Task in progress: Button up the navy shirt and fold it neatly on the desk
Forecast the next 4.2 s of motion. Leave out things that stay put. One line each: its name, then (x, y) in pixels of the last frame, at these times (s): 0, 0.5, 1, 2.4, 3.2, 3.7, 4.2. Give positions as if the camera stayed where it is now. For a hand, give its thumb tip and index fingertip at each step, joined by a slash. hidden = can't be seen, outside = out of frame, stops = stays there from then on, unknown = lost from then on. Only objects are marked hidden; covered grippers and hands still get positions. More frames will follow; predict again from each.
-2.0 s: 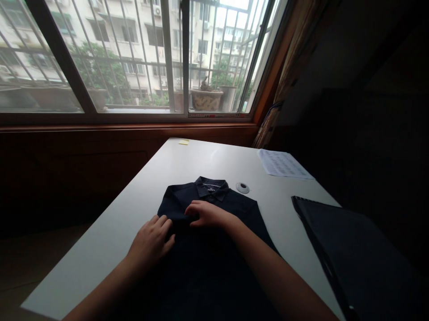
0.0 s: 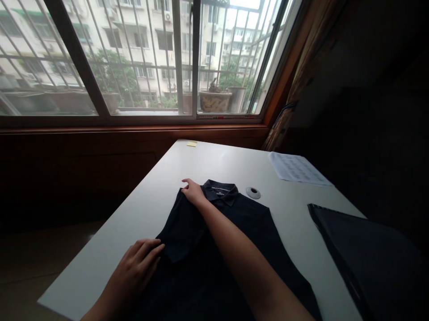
left hand: (156, 259)/(166, 247) (154, 264)/(167, 249) (173, 235)/(180, 219) (205, 214)/(203, 199) unknown
right hand: (183, 191)/(181, 182) (176, 189)/(176, 186) (185, 192)/(181, 189) (246, 240)/(248, 220) (247, 247)/(249, 225) unknown

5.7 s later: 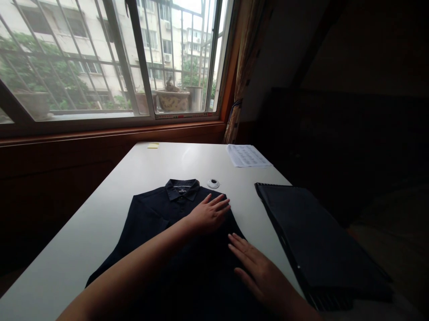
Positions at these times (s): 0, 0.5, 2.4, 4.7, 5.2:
navy button-up shirt: (182, 266) (185, 264) (181, 256) (180, 244) (181, 243)
left hand: (225, 220)/(232, 208) (228, 213)/(230, 199) (156, 190)/(153, 190) unknown
right hand: (237, 270)/(226, 245) (249, 278)/(241, 249) unknown

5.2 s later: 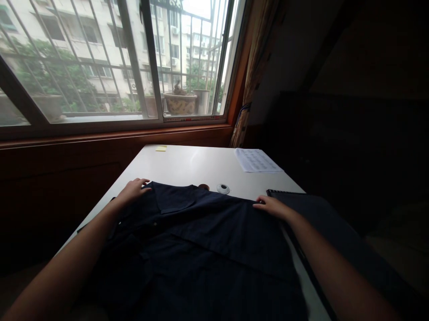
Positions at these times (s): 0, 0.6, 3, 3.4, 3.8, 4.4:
navy button-up shirt: (192, 251) (191, 245) (187, 258) (186, 259) (186, 252) (186, 251)
left hand: (151, 189)/(150, 184) (151, 179)/(148, 179) (123, 301)/(141, 274) (184, 216)/(185, 200) (187, 213)/(186, 198) (187, 213)/(186, 198)
right hand: (254, 206)/(256, 205) (254, 202)/(254, 201) outside/(272, 319) (194, 227)/(195, 208) (222, 201)/(226, 190) unknown

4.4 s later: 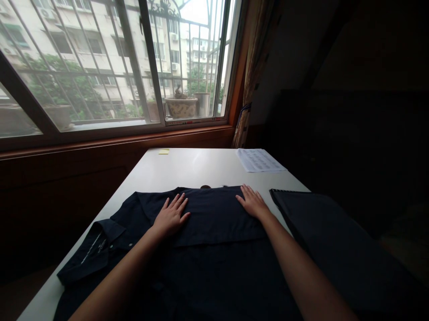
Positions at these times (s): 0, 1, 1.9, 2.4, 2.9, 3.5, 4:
left hand: (190, 214)/(189, 199) (190, 214)/(190, 199) (154, 204)/(152, 192) (154, 204)/(152, 191) unknown

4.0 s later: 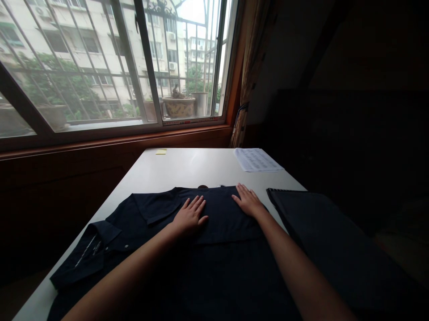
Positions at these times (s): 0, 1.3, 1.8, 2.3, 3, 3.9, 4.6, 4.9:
navy button-up shirt: (186, 253) (186, 253) (186, 253) (187, 256) (187, 261) (185, 261) (181, 261) (180, 258)
left hand: (209, 219)/(207, 202) (206, 200)/(201, 187) (206, 202)/(205, 192) (202, 269)/(209, 241) (179, 279)/(186, 248) (167, 316)/(173, 278) (165, 318)/(178, 288) (165, 320)/(178, 289)

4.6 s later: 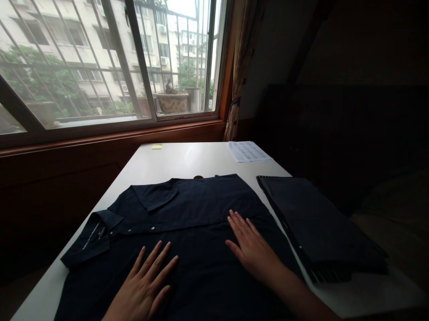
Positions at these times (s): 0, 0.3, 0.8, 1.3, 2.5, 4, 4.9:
left hand: (169, 284)/(179, 259) (169, 285)/(179, 259) (156, 263)/(160, 239) (134, 263)/(140, 239) (115, 262)/(115, 239) (137, 205)/(129, 196) (136, 205)/(129, 195)
right hand: (229, 243)/(228, 219) (248, 237)/(249, 216) (225, 248)/(225, 223) (258, 257)/(258, 230) (238, 191)/(242, 182) (219, 185)/(223, 176) (232, 182)/(236, 174)

